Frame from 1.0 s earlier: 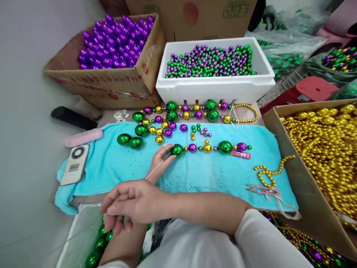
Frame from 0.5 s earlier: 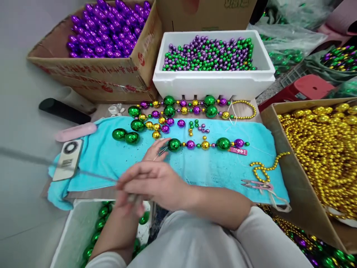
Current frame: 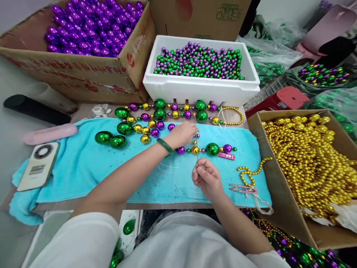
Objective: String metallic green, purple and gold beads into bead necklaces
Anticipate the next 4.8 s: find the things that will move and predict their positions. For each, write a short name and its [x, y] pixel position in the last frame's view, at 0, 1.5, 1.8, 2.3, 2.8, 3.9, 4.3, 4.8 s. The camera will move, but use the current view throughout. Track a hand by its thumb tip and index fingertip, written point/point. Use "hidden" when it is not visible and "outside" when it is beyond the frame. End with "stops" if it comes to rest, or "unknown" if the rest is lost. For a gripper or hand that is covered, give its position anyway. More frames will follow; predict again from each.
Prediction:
long beading needle: [197, 151] [174, 150] [171, 142] [169, 147] [168, 149] [175, 150] [178, 152] [178, 148]
small light purple bead: hidden [153, 130] [146, 124] [184, 159] [183, 160] [187, 156] stops
medium gold bead: [145, 139] [145, 139] [145, 139] [147, 138] [147, 134] [157, 142] [162, 146] [181, 153]
left hand: [193, 135]/[197, 135] [152, 129]/[153, 121] [143, 125]/[144, 116] [146, 134]/[148, 132] [140, 129]/[147, 129] [154, 146]/[157, 134] [162, 153]/[165, 136] [174, 127]/[175, 124]
right hand: [198, 167]/[197, 168] [188, 163]/[188, 165] [188, 160]/[188, 161] [187, 162]/[187, 163] [186, 163]/[186, 165] [189, 158]/[190, 160] stops

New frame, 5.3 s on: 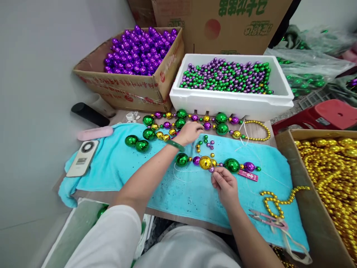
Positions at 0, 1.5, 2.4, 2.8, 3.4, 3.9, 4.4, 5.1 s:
long beading needle: [203, 155] [190, 152] [200, 151] [195, 151] [195, 153] [195, 155] [195, 156] [196, 158]
small light purple bead: [211, 169] [202, 168] [212, 167] [208, 166] [206, 166] [207, 167] stops
medium gold bead: [205, 162] [195, 160] [205, 158] [201, 159] [199, 159] [200, 161] stops
small green bead: hidden [190, 153] [200, 151] [195, 152] [194, 152] [195, 155] [195, 157] [196, 159]
medium purple bead: [190, 138] [190, 138] [187, 132] [177, 133] [181, 141] [181, 145] [181, 146] [183, 149]
right hand: [215, 172]/[213, 173] [204, 171]/[205, 173] [215, 170]/[214, 171] [211, 170]/[211, 172] stops

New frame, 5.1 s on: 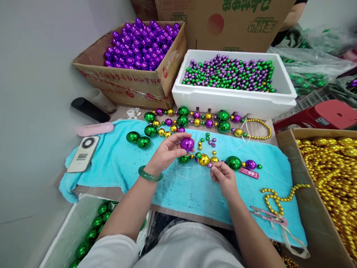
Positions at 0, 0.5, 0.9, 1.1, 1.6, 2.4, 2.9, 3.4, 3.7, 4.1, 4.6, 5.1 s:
long beading needle: [198, 155] [197, 155] [197, 155] [196, 154] [196, 154] [196, 155] [197, 158] [195, 159] [193, 158] [190, 155] [192, 159] [192, 160]
medium gold bead: [204, 160] [203, 160] [202, 161] [202, 161] [202, 160] [202, 161] [203, 162] [200, 163] [198, 163] [197, 161] [198, 164] [199, 164]
medium purple bead: [187, 144] [186, 144] [185, 144] [184, 143] [183, 143] [183, 146] [183, 150] [180, 153] [175, 150] [171, 145] [173, 152] [175, 155]
left hand: [188, 151]/[190, 136] [187, 151]/[189, 136] [185, 151]/[187, 136] [184, 148]/[186, 134] [184, 149]/[186, 135] [184, 151]/[185, 136] [188, 160]/[185, 143] [183, 160]/[183, 143] [179, 156]/[179, 141] [172, 148]/[173, 136] [177, 162]/[176, 142] [177, 164]/[176, 146]
right hand: [211, 167]/[211, 169] [211, 168]/[212, 171] [209, 168]/[209, 170] [208, 168]/[209, 171] [210, 167]/[210, 169] [209, 168]/[209, 170] [210, 168]/[210, 170] [206, 169]/[207, 171] stops

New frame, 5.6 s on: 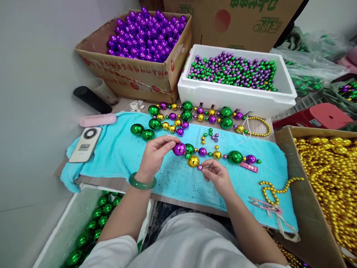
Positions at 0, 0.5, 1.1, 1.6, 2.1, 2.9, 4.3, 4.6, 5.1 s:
long beading needle: [186, 155] [197, 152] [214, 126] [294, 147] [250, 138] [217, 148] [203, 149] [193, 158] [187, 159]
small light purple bead: [199, 167] [206, 186] [195, 169] [189, 160] hidden hidden hidden hidden hidden
medium gold bead: [193, 161] [203, 180] [206, 175] [191, 159] [179, 146] hidden [179, 145] stops
small green bead: [187, 156] hidden hidden hidden [180, 154] stops
medium purple bead: [180, 149] [200, 174] [215, 176] [196, 183] [187, 157] stops
small gold bead: hidden hidden hidden hidden hidden [201, 125] [212, 159] [202, 165] [199, 168]
large green bead: [148, 135] [148, 135] [148, 135] [148, 135] [148, 135] [148, 135] [148, 136] [156, 141] [168, 142]
left hand: [178, 142]/[180, 141] [201, 148]/[203, 149] [221, 183]/[221, 176] [200, 184]/[203, 183] [191, 140]/[193, 134] [200, 124]/[203, 121] [153, 136]/[146, 130] [160, 141]/[156, 135] [166, 140]/[164, 136]
right hand: [201, 169]/[202, 166] [203, 169]/[200, 169] [223, 164]/[217, 163] [302, 173]/[294, 171] [254, 164]/[249, 160] [231, 164]/[229, 164] [215, 164]/[214, 165] [206, 169]/[205, 171] [204, 172]/[202, 174]

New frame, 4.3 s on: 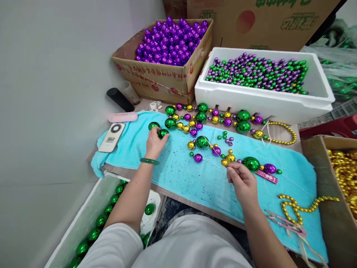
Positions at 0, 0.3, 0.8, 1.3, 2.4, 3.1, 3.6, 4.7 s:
long beading needle: [216, 151] [205, 159] [199, 159] [200, 157] [216, 158] [249, 149] [225, 150] [222, 150]
small gold bead: [224, 162] [214, 167] [211, 170] [212, 169] [221, 168] [228, 168] [234, 169] hidden
large green bead: [163, 134] [170, 139] [181, 141] [181, 141] [217, 159] [257, 164] [232, 157] [224, 182]
small light purple bead: hidden hidden hidden hidden hidden hidden [218, 131] [224, 170]
left hand: [168, 135]/[161, 129] [174, 140]/[171, 133] [180, 139]/[178, 135] [185, 144]/[177, 132] [217, 143]/[221, 146] [233, 146]/[233, 148] [215, 130]/[217, 127] [226, 150]/[226, 150]
right hand: [228, 168]/[226, 168] [218, 172]/[216, 173] [215, 175]/[213, 177] [216, 174]/[214, 176] [226, 171]/[225, 173] [256, 175]/[254, 177] [242, 173]/[239, 174] [227, 168]/[226, 163]

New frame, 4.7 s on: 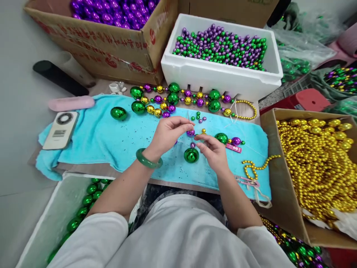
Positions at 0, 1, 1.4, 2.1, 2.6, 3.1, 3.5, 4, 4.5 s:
partly strung bead necklace: [204, 136] [191, 131] stops
long beading needle: [190, 127] [293, 109] [291, 107] [191, 134] [183, 133] [187, 136] [187, 137] [190, 138] [194, 139]
medium purple bead: hidden [173, 149] [151, 136] [154, 136] stops
large green bead: [191, 155] [190, 159] [181, 155] [162, 145] [162, 145] [162, 145] [162, 145] [162, 145] hidden
small light purple bead: [192, 145] [196, 159] [173, 146] [177, 151] stops
medium gold bead: [151, 109] [151, 109] [151, 109] [149, 107] [156, 111] [160, 117] [163, 120] [170, 120] [184, 123]
left hand: [193, 125]/[194, 126] [196, 169]/[200, 155] [172, 153]/[172, 143] [154, 111]/[155, 106] [154, 109]/[162, 111] [163, 116]/[167, 112] [167, 124]/[170, 116] [174, 128]/[173, 115] [184, 131]/[183, 118]
right hand: [197, 143]/[197, 139] [280, 140]/[280, 138] [277, 149]/[278, 145] [203, 145]/[200, 146] [198, 147]/[195, 148] [201, 148]/[197, 150] [200, 149]/[198, 151] [204, 147]/[200, 149] [209, 147]/[206, 149]

